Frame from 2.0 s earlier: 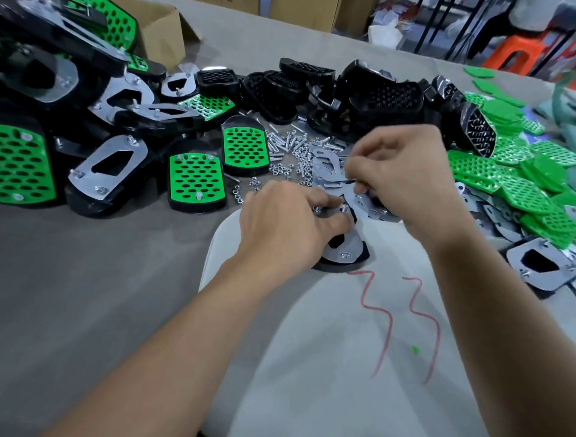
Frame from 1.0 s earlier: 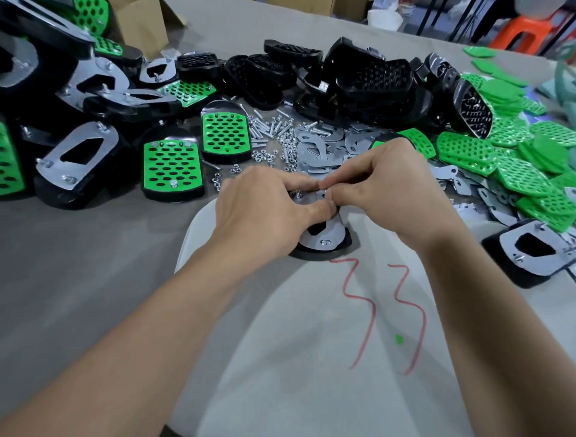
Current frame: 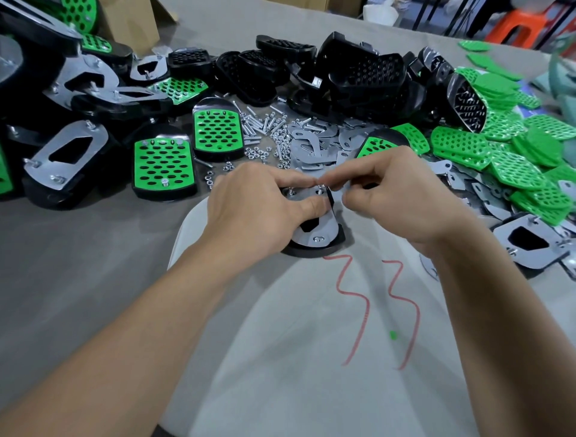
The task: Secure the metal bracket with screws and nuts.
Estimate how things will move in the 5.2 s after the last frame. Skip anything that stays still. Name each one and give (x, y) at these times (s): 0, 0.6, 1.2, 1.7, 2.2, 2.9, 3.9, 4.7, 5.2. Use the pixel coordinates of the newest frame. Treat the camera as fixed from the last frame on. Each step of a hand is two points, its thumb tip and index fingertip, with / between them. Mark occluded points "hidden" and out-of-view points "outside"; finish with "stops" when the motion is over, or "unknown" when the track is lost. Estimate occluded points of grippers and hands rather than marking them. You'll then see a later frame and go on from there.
right hand: (352, 198)/(318, 185) (333, 190)/(320, 180) (331, 186)/(326, 181) (330, 187)/(321, 180) (323, 195)/(319, 186) (323, 186)/(316, 182) (332, 151)/(319, 179) (325, 183)/(313, 184) (325, 183)/(316, 185)

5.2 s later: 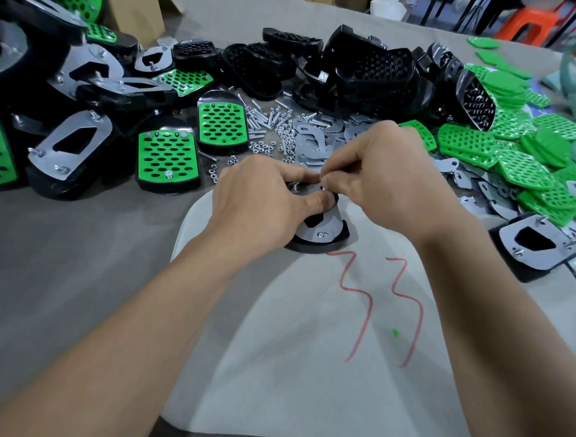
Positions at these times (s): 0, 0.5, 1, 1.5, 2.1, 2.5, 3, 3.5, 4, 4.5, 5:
right hand: (330, 179)/(321, 181) (329, 165)/(329, 167) (356, 173)/(321, 172) (370, 183)/(331, 186) (369, 186)/(335, 185) (365, 191)/(335, 190) (360, 193)/(335, 197) (357, 190)/(329, 189) (358, 189)/(326, 183) (352, 196)/(329, 190) (350, 191)/(327, 187)

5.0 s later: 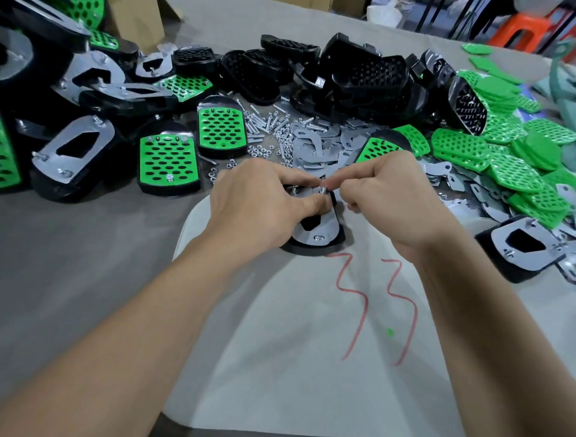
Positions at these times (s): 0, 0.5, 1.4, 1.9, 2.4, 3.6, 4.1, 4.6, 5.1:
left hand: (339, 191)/(322, 173) (340, 194)/(331, 169) (336, 218)/(320, 203) (335, 220)/(325, 205) (336, 216)/(317, 203) (336, 217)/(322, 177) (299, 240)/(317, 185) (299, 246)/(318, 178) (311, 251)/(309, 180)
right hand: (346, 194)/(323, 190) (332, 192)/(314, 191) (325, 185)/(332, 175) (317, 186)/(320, 178) (336, 180)/(332, 185) (314, 146)/(311, 158) (282, 146)/(273, 145) (307, 133)/(298, 138) (332, 200)/(327, 208)

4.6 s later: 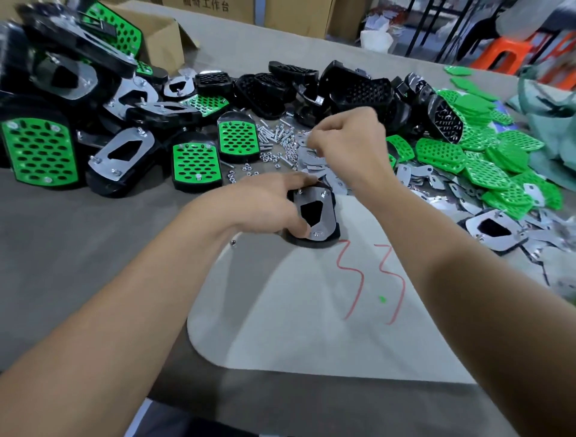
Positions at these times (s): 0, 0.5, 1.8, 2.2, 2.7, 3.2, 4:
left hand: (306, 231)/(320, 178) (316, 233)/(313, 179) (320, 240)/(322, 183) (323, 240)/(319, 179) (317, 242)/(321, 186) (318, 240)/(317, 181) (317, 236)/(315, 183)
right hand: (311, 140)/(304, 144) (333, 193)/(329, 199) (338, 229)/(330, 231) (330, 234)/(320, 236) (326, 230)/(324, 239) (324, 232)/(324, 241) (326, 226)/(330, 229)

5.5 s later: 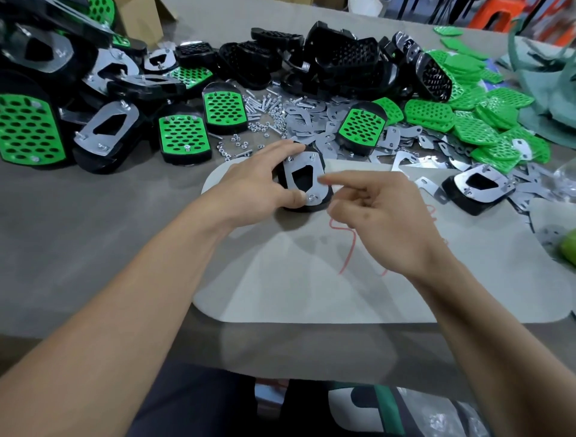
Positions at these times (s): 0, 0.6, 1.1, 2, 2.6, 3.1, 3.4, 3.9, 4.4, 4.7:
left hand: (307, 197)/(304, 146) (305, 198)/(304, 146) (306, 199)/(305, 145) (306, 201)/(306, 149) (287, 197)/(301, 148) (280, 199)/(300, 149) (298, 203)/(304, 147) (287, 159)/(284, 159) (272, 160)/(292, 161) (290, 160)/(291, 157)
right hand: (334, 209)/(315, 187) (322, 230)/(305, 199) (323, 224)/(310, 201) (317, 197)/(304, 188) (312, 190)/(308, 199) (313, 191)/(301, 197) (320, 183)/(319, 192) (319, 151)/(315, 159) (313, 152)/(310, 145) (320, 153)/(313, 154)

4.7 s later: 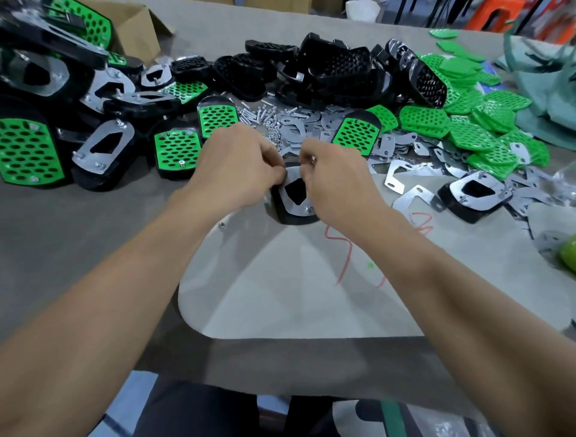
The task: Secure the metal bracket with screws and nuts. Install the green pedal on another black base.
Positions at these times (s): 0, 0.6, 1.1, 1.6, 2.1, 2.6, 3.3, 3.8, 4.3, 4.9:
black pedal base with metal bracket and green plate: (295, 193) (292, 196) (293, 197) (293, 198) (294, 198) (286, 187) (297, 163) (210, 105) (198, 96) (198, 96)
left hand: (283, 173)/(284, 170) (271, 169)/(287, 173) (276, 165)/(311, 152) (273, 162)/(301, 153) (272, 162)/(300, 150) (249, 171)/(269, 136) (292, 164)/(292, 127) (210, 108)/(184, 73) (165, 100)/(110, 14) (286, 114)/(274, 90)
right hand: (313, 164)/(306, 166) (312, 167)/(307, 167) (311, 165)/(305, 164) (312, 165)/(306, 165) (312, 165)/(306, 167) (262, 210)/(295, 128) (300, 169)/(285, 156) (230, 121)/(226, 104) (230, 119)/(210, 111) (307, 89)/(317, 60)

